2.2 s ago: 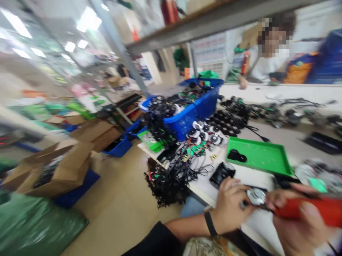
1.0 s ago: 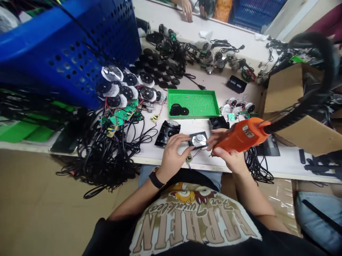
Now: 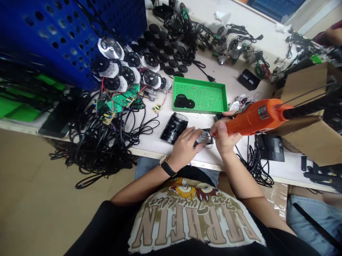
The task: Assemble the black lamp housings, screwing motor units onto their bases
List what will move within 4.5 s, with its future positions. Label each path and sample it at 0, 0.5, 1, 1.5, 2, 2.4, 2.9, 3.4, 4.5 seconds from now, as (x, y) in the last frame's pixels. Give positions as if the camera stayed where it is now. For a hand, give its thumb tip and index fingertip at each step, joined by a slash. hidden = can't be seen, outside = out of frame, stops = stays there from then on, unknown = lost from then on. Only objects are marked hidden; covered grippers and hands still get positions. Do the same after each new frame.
orange electric screwdriver: (252, 119) (237, 122) (236, 117) (256, 116) (243, 116) (284, 123) (247, 123) (221, 127) (213, 122)
flat black base plate: (206, 137) (203, 137) (205, 142) (208, 141) (209, 140) (207, 141) (200, 143) (195, 146) (194, 147)
right hand: (218, 122)/(219, 124) (206, 125)/(212, 122) (212, 122)/(216, 119) (227, 117)/(229, 111) (214, 123)/(218, 117) (237, 123)/(237, 114) (214, 127)/(219, 118) (196, 132)/(204, 124) (192, 127)/(201, 117)

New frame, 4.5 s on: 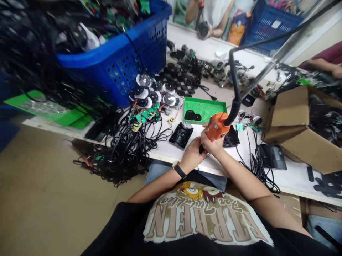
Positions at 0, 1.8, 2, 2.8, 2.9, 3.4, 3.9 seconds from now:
orange electric screwdriver: (217, 127) hidden (252, 112) (242, 88) stops
white wired motor unit: hidden (210, 151) (202, 145) (197, 151) (197, 152) (198, 155) (196, 160)
flat black base plate: (203, 149) (214, 145) stops
left hand: (207, 149)/(206, 140) (212, 156)/(213, 146) (202, 148)/(202, 139) (197, 151)/(197, 138) (196, 152)/(196, 138) (197, 157)/(196, 147) (191, 159)/(197, 148)

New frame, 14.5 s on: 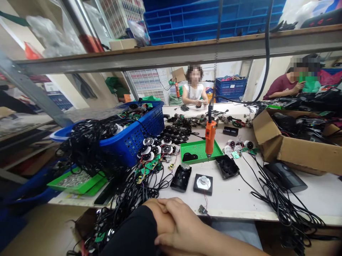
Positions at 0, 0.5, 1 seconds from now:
right hand: (150, 255)/(154, 207) outside/(151, 215) (193, 204)/(194, 198)

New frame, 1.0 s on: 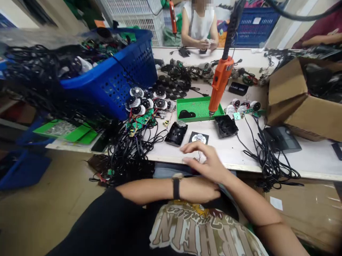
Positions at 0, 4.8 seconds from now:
orange electric screwdriver: (220, 83) (210, 77)
left hand: (221, 180)/(222, 181) (199, 144)/(198, 131)
right hand: (184, 159)/(185, 153) (204, 102)/(224, 73)

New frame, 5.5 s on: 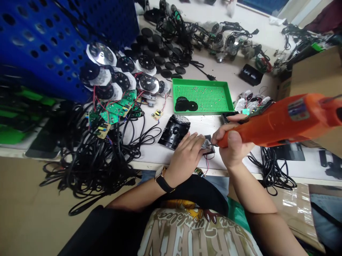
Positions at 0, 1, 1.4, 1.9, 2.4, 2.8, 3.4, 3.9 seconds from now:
orange electric screwdriver: (278, 122) (290, 110) (298, 120) (282, 124) (282, 128) (279, 128) (248, 115) (314, 121)
right hand: (228, 132)/(231, 122) (317, 120)/(268, 83) (239, 137)/(236, 115) (227, 131)/(227, 127) (229, 132)/(224, 125) (222, 132)/(225, 124) (209, 128)/(211, 132) (254, 127)/(254, 114)

